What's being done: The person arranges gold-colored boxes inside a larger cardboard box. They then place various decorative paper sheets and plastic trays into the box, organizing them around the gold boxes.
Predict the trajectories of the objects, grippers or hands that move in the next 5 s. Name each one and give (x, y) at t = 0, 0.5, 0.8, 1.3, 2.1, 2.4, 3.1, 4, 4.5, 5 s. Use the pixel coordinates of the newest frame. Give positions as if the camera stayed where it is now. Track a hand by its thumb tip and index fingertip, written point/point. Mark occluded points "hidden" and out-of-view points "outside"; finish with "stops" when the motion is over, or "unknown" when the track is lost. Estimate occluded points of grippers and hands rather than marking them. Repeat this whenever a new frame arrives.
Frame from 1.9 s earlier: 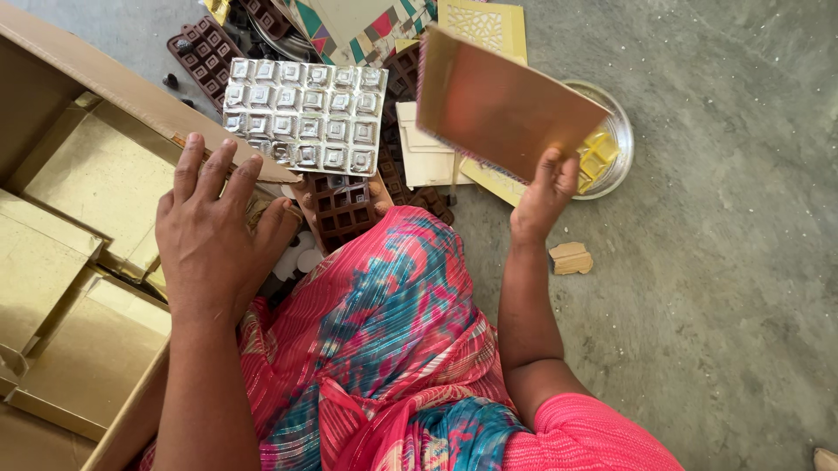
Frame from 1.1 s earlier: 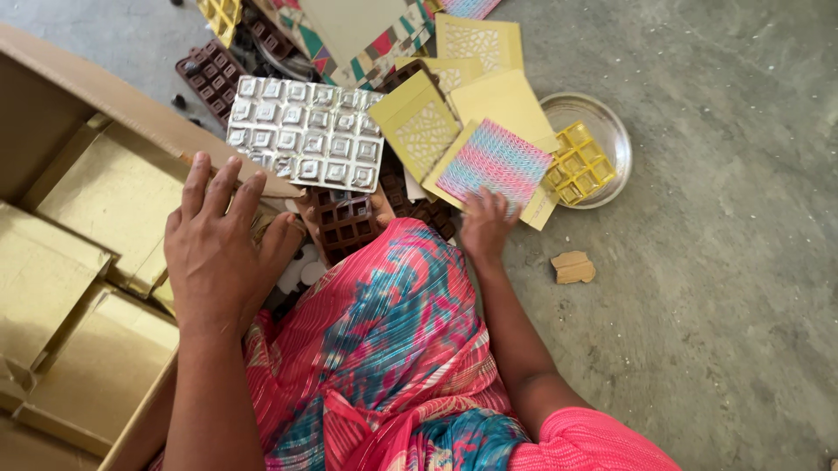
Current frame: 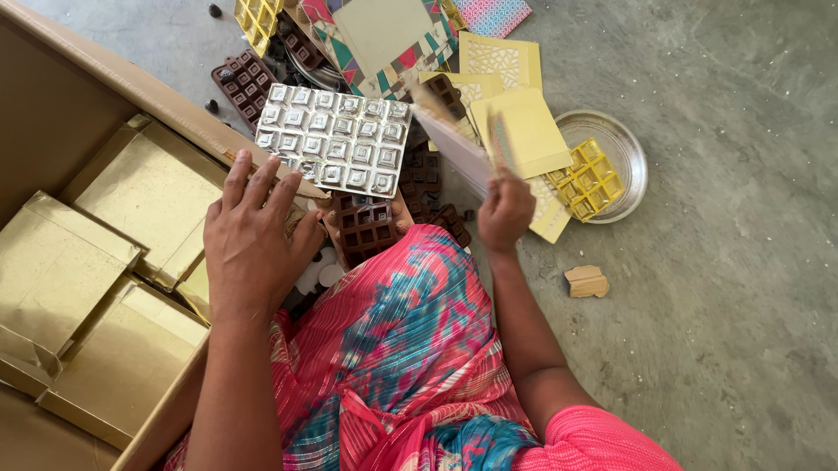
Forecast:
white flattened paper box: (453, 147) (476, 169) (418, 181) (348, 244) (395, 247) (394, 251) (412, 253) (419, 242) (395, 279) (383, 293)
yellow lattice cutout card: (439, 109) (441, 98) (391, 135) (359, 203) (341, 189) (335, 190) (332, 197) (335, 190) (322, 196) (333, 190)
pink and blue patterned card: (495, 141) (485, 155) (476, 166) (454, 197) (440, 207) stops
plain gold card: (501, 137) (472, 157) (452, 170) (410, 199) (441, 239) (441, 239) (475, 160) (462, 175) stops
yellow lattice cutout card: (546, 209) (546, 209) (546, 209) (546, 209) (525, 195) (480, 189) hidden hidden hidden hidden
left hand: (318, 212)/(295, 173) (318, 213)/(298, 174) (321, 213)/(296, 154) (299, 228)/(321, 204) (294, 228)/(309, 190) (302, 224)/(304, 190) (303, 220)/(296, 192) (268, 210)/(273, 185) (281, 214)/(293, 197) (284, 215)/(298, 202)
right hand: (494, 176)/(498, 168) (515, 175)/(527, 167) (460, 184)/(462, 177) (399, 265)/(394, 261) (504, 205)/(503, 186) (485, 230)/(461, 200) (517, 194)/(512, 193) (494, 208)/(492, 200) (424, 235)/(425, 194) (402, 214)/(398, 178)

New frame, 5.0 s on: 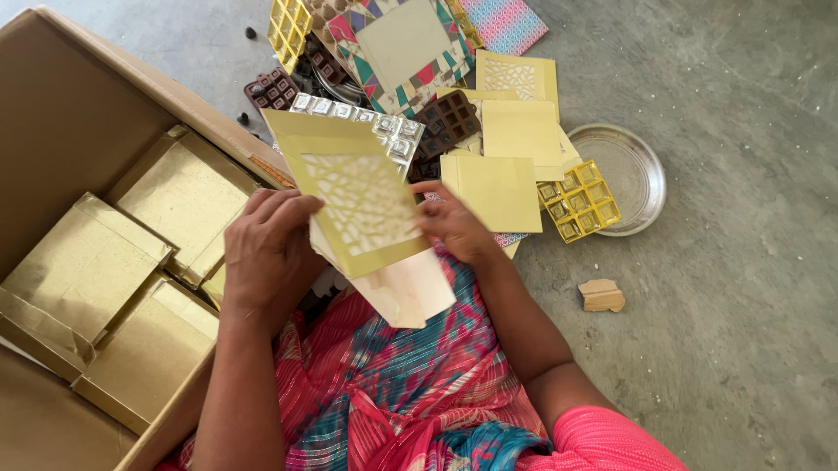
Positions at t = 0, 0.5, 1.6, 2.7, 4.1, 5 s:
white flattened paper box: (399, 285) (363, 246) outside (20, 207) (66, 192) (7, 189)
yellow lattice cutout card: (354, 194) (519, 216) (494, 214) stops
left hand: (307, 216)/(320, 204) (299, 215)/(315, 211) outside (2, 274)/outside outside (2, 279)/outside
right hand: (418, 220)/(415, 186) (497, 246)/(504, 232) (71, 241)/(41, 156) (92, 210)/(86, 153) (164, 163)/(117, 124) (131, 199)/(101, 166)

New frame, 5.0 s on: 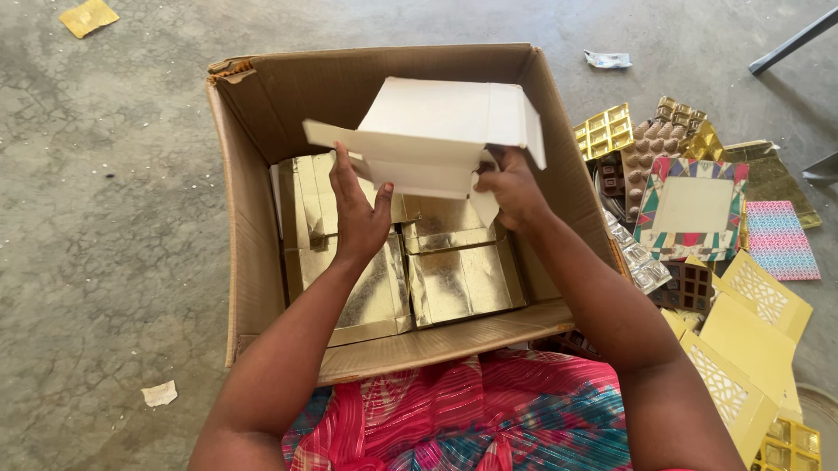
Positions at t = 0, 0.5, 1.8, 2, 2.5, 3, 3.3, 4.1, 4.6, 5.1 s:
white flattened paper box: (435, 137) (434, 159) (409, 138) (418, 140) (422, 146) (387, 121) (392, 125) (400, 142) (410, 161) (432, 159)
left hand: (388, 184)/(338, 144) (373, 171)/(372, 180) (391, 187)/(393, 201) (393, 190)/(399, 196) (381, 181)/(383, 166) (364, 176)/(361, 148) (368, 178)/(369, 151) (383, 182)/(380, 158) (345, 170)/(336, 167) (399, 198)/(372, 179)
right hand: (476, 187)/(474, 154) (479, 197)/(467, 165) (473, 156)/(482, 149) (471, 159)/(458, 169) (461, 184)/(458, 187) (467, 171)/(467, 147) (464, 170)/(472, 144) (468, 171)/(458, 165) (474, 171)/(465, 163) (470, 160)/(461, 159)

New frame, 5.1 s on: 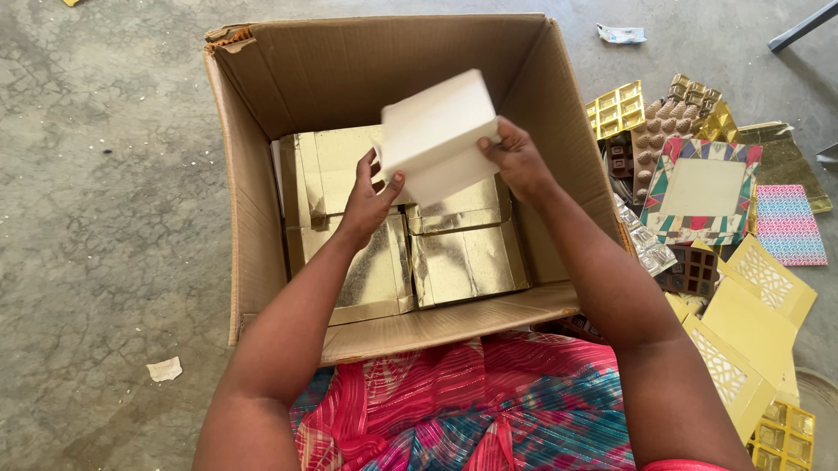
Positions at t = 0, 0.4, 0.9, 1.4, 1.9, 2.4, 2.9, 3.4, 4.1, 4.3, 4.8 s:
white flattened paper box: (439, 137) (427, 143) (421, 128) (383, 105) (368, 104) (379, 159) (400, 245) (412, 250) (390, 197) (388, 190) (396, 213)
left hand: (403, 177)/(375, 156) (374, 159)/(387, 166) (388, 163)/(409, 175) (386, 164)/(399, 171) (383, 164)/(400, 167) (405, 203)/(422, 217) (359, 259)/(352, 243) (377, 255)/(369, 226) (345, 178)/(337, 176) (348, 169)/(339, 166) (354, 196)/(347, 195)
right hand: (479, 139)/(470, 138) (465, 154)/(454, 141) (470, 148)/(463, 133) (476, 151)/(475, 115) (476, 189)/(454, 146) (454, 161)/(445, 153) (448, 224)/(445, 215) (442, 218)/(440, 208) (451, 175)/(445, 170) (454, 165)/(448, 164) (452, 195)/(452, 179)

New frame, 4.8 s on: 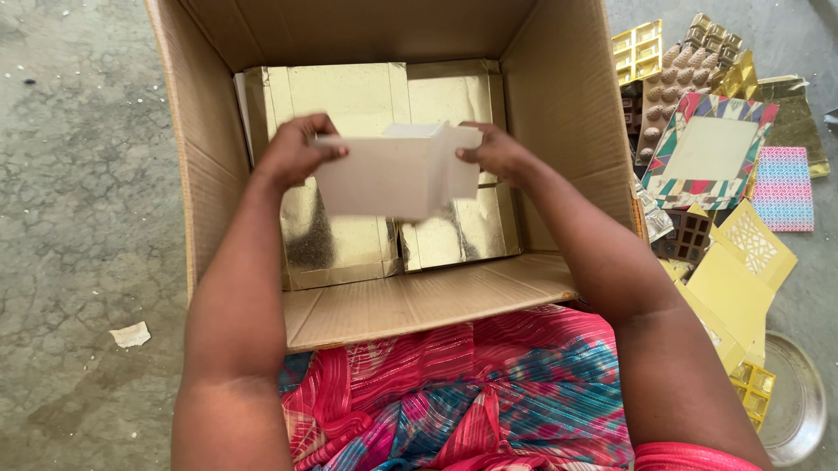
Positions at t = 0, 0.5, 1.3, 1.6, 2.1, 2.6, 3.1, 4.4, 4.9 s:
white flattened paper box: (393, 170) (396, 214) (393, 232) (397, 231) (397, 231) (401, 232) (393, 210) (367, 210) (364, 210)
left hand: (345, 149)/(337, 147) (344, 195)/(343, 182) (336, 202)/(349, 191) (341, 199)/(354, 189) (344, 200)/(353, 190) (353, 205)/(367, 191) (364, 244)/(369, 209) (342, 248)/(381, 212) (339, 260)/(372, 209)
right hand: (457, 151)/(457, 132) (455, 190)/(441, 162) (449, 208)/(438, 191) (456, 206)/(440, 174) (447, 201)/(437, 193) (450, 211)/(427, 201) (456, 251)/(428, 222) (441, 252)/(419, 224) (449, 249)/(428, 220)

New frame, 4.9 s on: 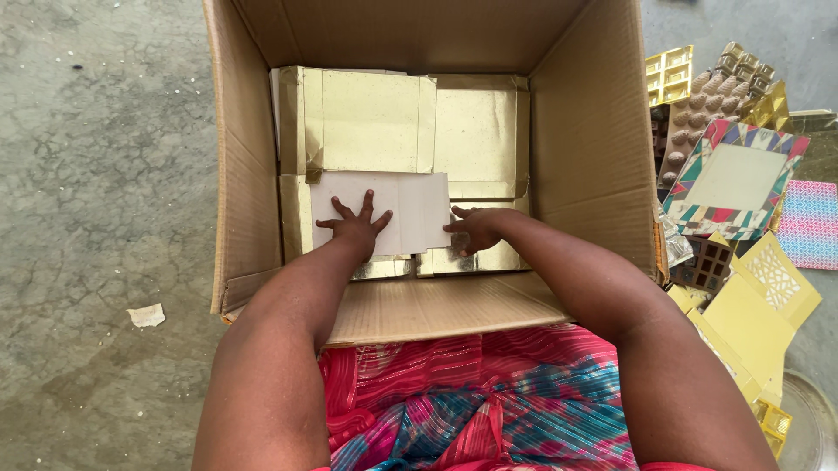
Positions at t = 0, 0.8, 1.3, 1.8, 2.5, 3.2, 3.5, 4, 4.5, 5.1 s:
multicolored geometric flattened box: (737, 179) (737, 179) (737, 179) (737, 179) (737, 179) (727, 176) (722, 181) (749, 176) (830, 160) (789, 146)
left hand: (354, 259)/(389, 211) (363, 265)/(388, 212) (367, 264)/(390, 210) (374, 258)/(395, 209) (489, 269)/(529, 213) (591, 217)/(614, 170) (579, 214)/(592, 167) (572, 212)/(573, 181) (552, 207)/(544, 187) (553, 190)/(541, 179)
right hand: (464, 257)/(444, 227) (460, 254)/(445, 217) (459, 252)/(447, 217) (459, 243)/(449, 215) (601, 237)/(615, 188) (701, 187)/(750, 198) (667, 188)/(749, 196) (726, 203)/(725, 203) outside outside

